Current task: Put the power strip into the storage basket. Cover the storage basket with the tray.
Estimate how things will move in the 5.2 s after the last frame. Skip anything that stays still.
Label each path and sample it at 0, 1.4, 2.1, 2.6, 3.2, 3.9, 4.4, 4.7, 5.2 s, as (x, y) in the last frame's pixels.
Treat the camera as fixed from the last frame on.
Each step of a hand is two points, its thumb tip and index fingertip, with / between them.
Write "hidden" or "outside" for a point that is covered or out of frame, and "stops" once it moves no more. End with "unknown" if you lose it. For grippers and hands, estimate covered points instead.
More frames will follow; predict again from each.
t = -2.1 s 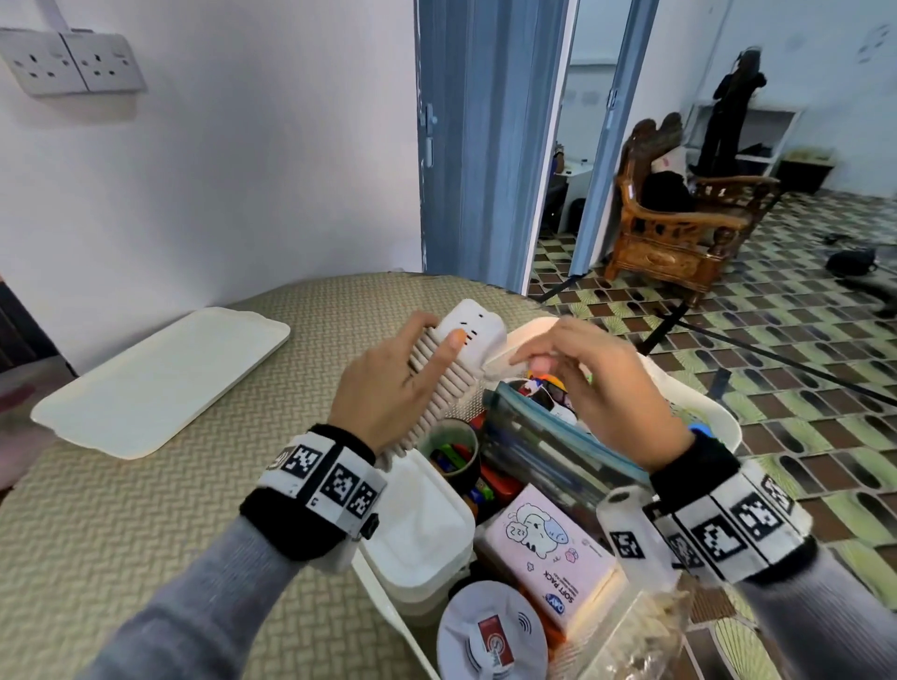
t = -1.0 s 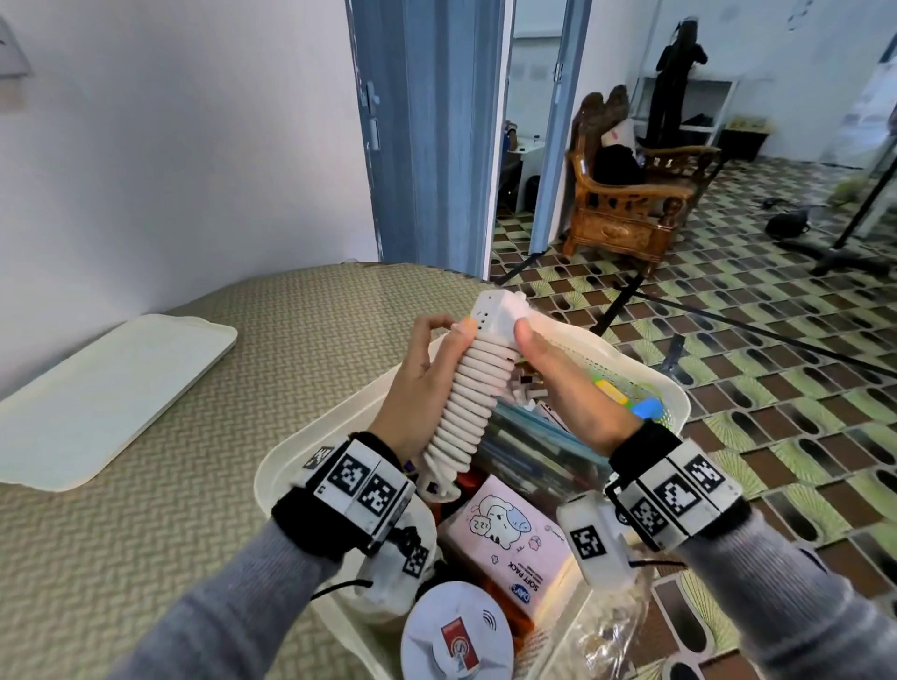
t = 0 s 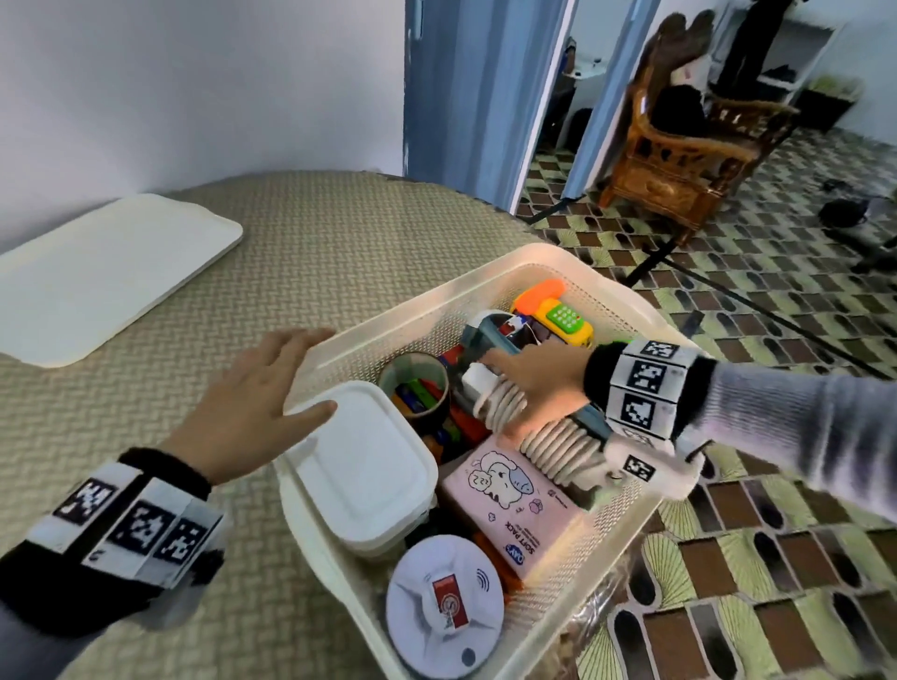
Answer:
white power strip with wrapped cord: (535, 429) (491, 411) (504, 430) (500, 414) stops
left hand: (338, 410)/(334, 340) (317, 404)/(318, 341) (318, 408)/(321, 344) (287, 366)/(285, 332) (10, 349)/(15, 326) outside outside (12, 365)/(9, 361) (14, 362)/(2, 358)
right hand: (503, 445)/(489, 373) (476, 384)/(473, 354) (471, 413)/(468, 350) (460, 349)/(453, 329) (94, 293)/(93, 292) (86, 462)/(74, 461) (76, 372)/(85, 364) (77, 344)/(79, 325) (70, 368)/(81, 360)

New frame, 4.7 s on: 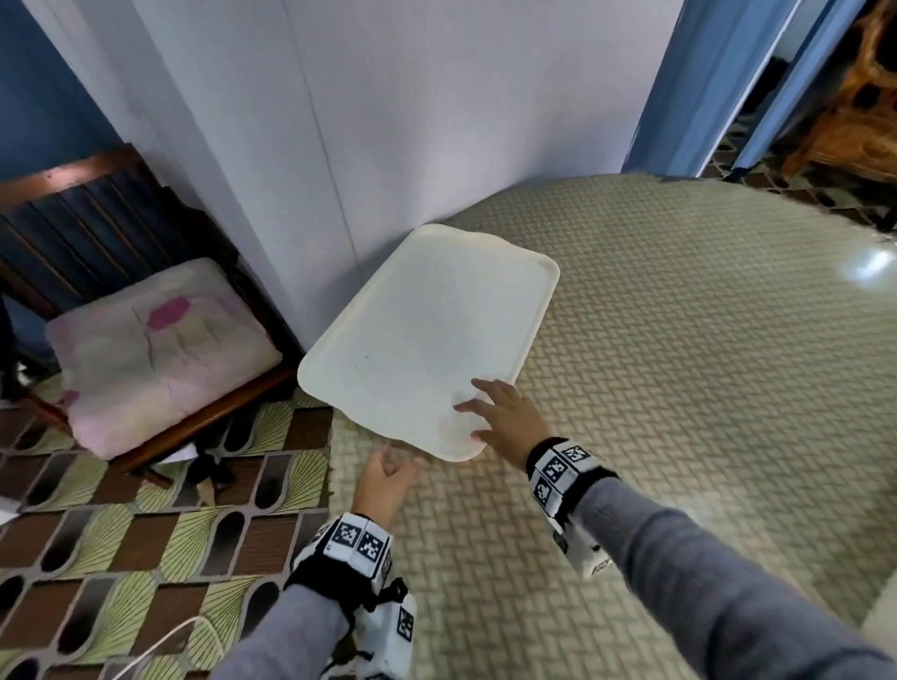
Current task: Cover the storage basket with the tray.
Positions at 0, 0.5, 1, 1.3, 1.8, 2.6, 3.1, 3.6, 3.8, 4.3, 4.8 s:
cream plastic tray: (435, 336) (433, 336) (549, 419) (536, 428) (564, 418) outside outside outside outside outside outside
left hand: (418, 457)/(389, 443) (416, 452)/(386, 441) (404, 463)/(394, 441) (381, 425)/(372, 415) (398, 395)/(384, 391) (870, 451)/(850, 419) outside outside outside outside outside
right hand: (475, 431)/(460, 403) (469, 458)/(473, 446) (458, 516)/(448, 513) (659, 496)/(683, 471) (843, 550)/(859, 515) unknown

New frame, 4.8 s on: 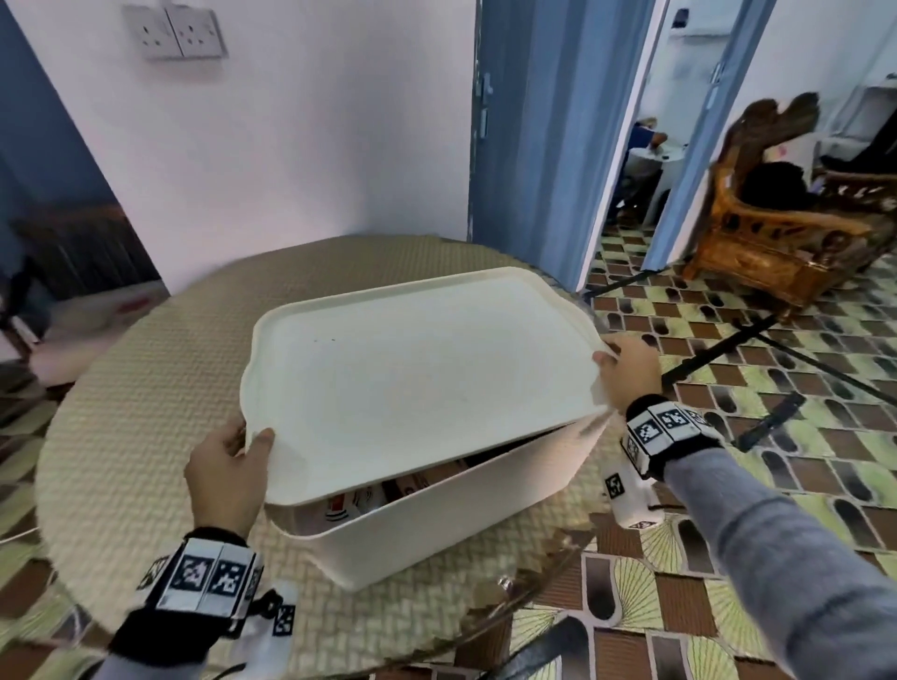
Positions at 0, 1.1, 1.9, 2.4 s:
cream plastic tray: (425, 379) (463, 381) (407, 291) (372, 251)
cream perforated storage basket: (442, 491) (431, 482) (396, 405) (377, 359)
left hand: (264, 432)/(255, 417) (418, 517)/(354, 486) (347, 380)/(301, 382) (324, 327)/(280, 318)
right hand: (604, 352)/(599, 345) (578, 422)/(581, 387) (493, 328)/(510, 313) (450, 285)/(469, 272)

